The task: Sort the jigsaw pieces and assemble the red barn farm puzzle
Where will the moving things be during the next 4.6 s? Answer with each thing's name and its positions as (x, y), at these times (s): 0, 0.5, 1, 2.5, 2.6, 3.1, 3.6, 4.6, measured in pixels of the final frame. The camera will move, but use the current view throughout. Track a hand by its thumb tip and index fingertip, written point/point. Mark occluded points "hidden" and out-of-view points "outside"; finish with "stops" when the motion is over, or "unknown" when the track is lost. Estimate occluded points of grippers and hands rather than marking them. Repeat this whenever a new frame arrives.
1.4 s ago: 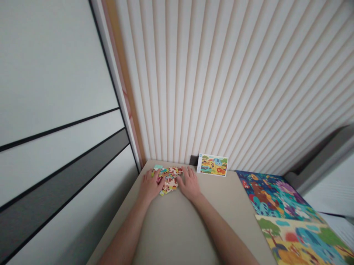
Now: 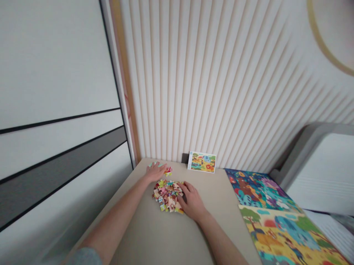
pile of colorful jigsaw pieces: (169, 197) (173, 204) (176, 210) (181, 216) (181, 217) (179, 220) (183, 219) (186, 218)
sky jigsaw piece with red roof: hidden hidden (167, 182) (174, 185) (173, 185) (168, 177) (169, 178) hidden
left hand: (166, 167)/(166, 165) (167, 182)/(171, 179) (163, 179)/(163, 174) (172, 188)/(175, 182) (171, 186)/(173, 181) (167, 179)/(168, 174) (168, 180)/(168, 175) (182, 194)/(184, 187)
right hand: (180, 196)/(179, 184) (184, 202)/(181, 190) (188, 203)/(187, 188) (194, 203)/(191, 191) (196, 203)/(193, 193) (185, 207)/(181, 197) (195, 203)/(193, 192) (187, 193)/(185, 191)

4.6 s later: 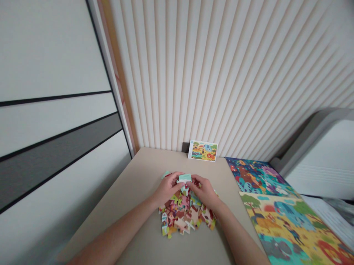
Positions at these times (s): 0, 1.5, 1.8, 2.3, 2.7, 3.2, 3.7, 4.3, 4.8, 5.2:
pale blue sky jigsaw piece: (185, 178) (216, 172) stops
sky jigsaw piece with red roof: hidden (179, 176) (179, 176) (168, 167) stops
left hand: (184, 183)/(185, 176) (177, 176)/(177, 173) (176, 176)/(177, 172) (167, 167)/(167, 164) (166, 167)/(166, 166) (166, 168)/(167, 166) (167, 168)/(168, 167) (167, 168)/(168, 166) (165, 164)/(165, 163) (169, 170)/(171, 170)
right hand: (189, 183)/(186, 181) (222, 172)/(222, 168) (225, 170)/(222, 167) (224, 172)/(221, 169) (223, 173)/(220, 170) (222, 174)/(219, 171) (222, 174)/(219, 171) (228, 171)/(226, 169) (224, 173)/(221, 170) (225, 173)/(221, 171)

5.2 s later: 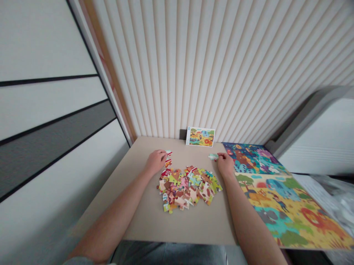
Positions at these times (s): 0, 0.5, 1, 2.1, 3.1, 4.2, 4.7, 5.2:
pile of colorful jigsaw pieces: (188, 187) (188, 187) (187, 187) (184, 193) (176, 203) (152, 195) stops
light blue and green jigsaw piece: hidden hidden hidden hidden hidden (191, 177) (201, 178) (206, 171)
left hand: (167, 156)/(169, 156) (166, 166)/(168, 163) (178, 206)/(179, 185) (175, 209)/(176, 191) (171, 206)/(173, 187) (153, 192)/(154, 184) (155, 192)/(155, 186) (150, 191)/(154, 180)
right hand: (221, 157)/(218, 155) (211, 161)/(209, 159) (202, 190)/(203, 177) (202, 192)/(203, 177) (183, 193)/(180, 184) (195, 181)/(192, 174) (204, 176)/(205, 174) (208, 174)/(207, 166)

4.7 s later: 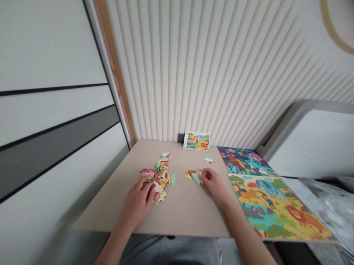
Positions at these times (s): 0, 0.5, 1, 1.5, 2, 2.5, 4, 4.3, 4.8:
light blue and green jigsaw piece: (196, 177) (201, 171) (200, 171) (200, 171) (206, 160) (206, 161) (190, 162) (194, 160) (204, 162)
left hand: (154, 190)/(154, 184) (149, 189)/(154, 179) (158, 195)/(155, 179) (154, 189)/(152, 177) (156, 191)/(153, 177) (167, 155)/(161, 156) (186, 165)/(184, 161) (183, 165)/(182, 156) (180, 185)/(176, 175)
right hand: (200, 175)/(200, 174) (203, 173)/(202, 166) (201, 173)/(201, 167) (202, 172)/(203, 170) (208, 161)/(209, 158) (208, 163)/(211, 161) (194, 168)/(192, 159) (198, 163)/(196, 157) (202, 165)/(202, 159)

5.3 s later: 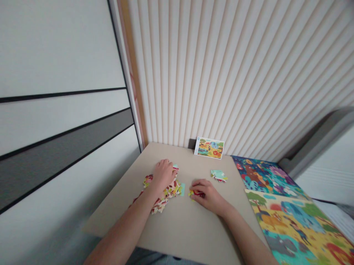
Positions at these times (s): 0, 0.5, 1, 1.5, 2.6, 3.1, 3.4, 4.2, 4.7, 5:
sky jigsaw piece with red roof: (175, 168) (174, 168) (178, 165) (190, 172) hidden hidden hidden hidden hidden hidden
red barn jigsaw piece: (196, 193) (196, 193) (196, 193) (196, 193) (199, 199) (202, 188) (201, 184) (200, 178) (191, 185) (187, 185)
plain light blue jigsaw piece: (182, 189) (186, 190) (200, 177) (198, 177) (220, 177) stops
yellow-green jigsaw piece: hidden hidden (185, 187) (185, 187) (184, 186) (184, 175) (188, 180) (183, 166) stops
left hand: (177, 170)/(174, 168) (175, 171)/(171, 165) (177, 165)/(179, 164) (191, 172)/(191, 168) (184, 195)/(183, 182) (187, 181)/(189, 168) (183, 172)/(184, 170) (185, 168)/(183, 166) (183, 165)/(183, 161) (184, 167)/(184, 163)
right hand: (193, 197)/(189, 190) (184, 197)/(184, 185) (201, 176)/(202, 171) (202, 177)/(201, 170) (204, 201)/(201, 194) (202, 190)/(200, 189) (203, 184)/(203, 184) (204, 179)/(202, 175) (194, 188)/(194, 183) (187, 191)/(186, 183)

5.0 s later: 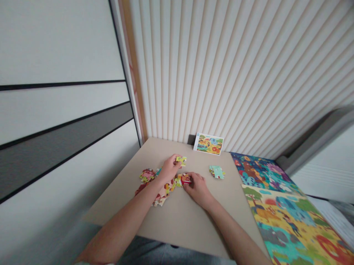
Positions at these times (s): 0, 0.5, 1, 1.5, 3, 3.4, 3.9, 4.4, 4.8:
red barn jigsaw piece: (185, 179) (202, 168) (211, 163) (191, 167) hidden hidden hidden hidden hidden
yellow-green jigsaw piece: (180, 160) (189, 169) (189, 170) (186, 168) (188, 169) (188, 167) (187, 165) (186, 163) (190, 171)
pink and brown cow jigsaw piece: hidden hidden hidden hidden (205, 164) (210, 169) (196, 174) (213, 172) (214, 173)
left hand: (183, 161)/(183, 157) (185, 163)/(186, 162) (189, 168)/(189, 165) (191, 170)/(191, 166) (190, 169)/(185, 174) (189, 165)/(185, 173) (187, 162)/(183, 170) (186, 161)/(184, 168) (192, 174)/(191, 173)
right hand: (185, 185)/(184, 177) (200, 172)/(202, 167) (210, 165)/(209, 164) (192, 175)/(190, 171) (210, 164)/(206, 167) (213, 167)/(213, 165) (198, 177)/(196, 170) (213, 171)/(213, 168) (193, 174)/(193, 164)

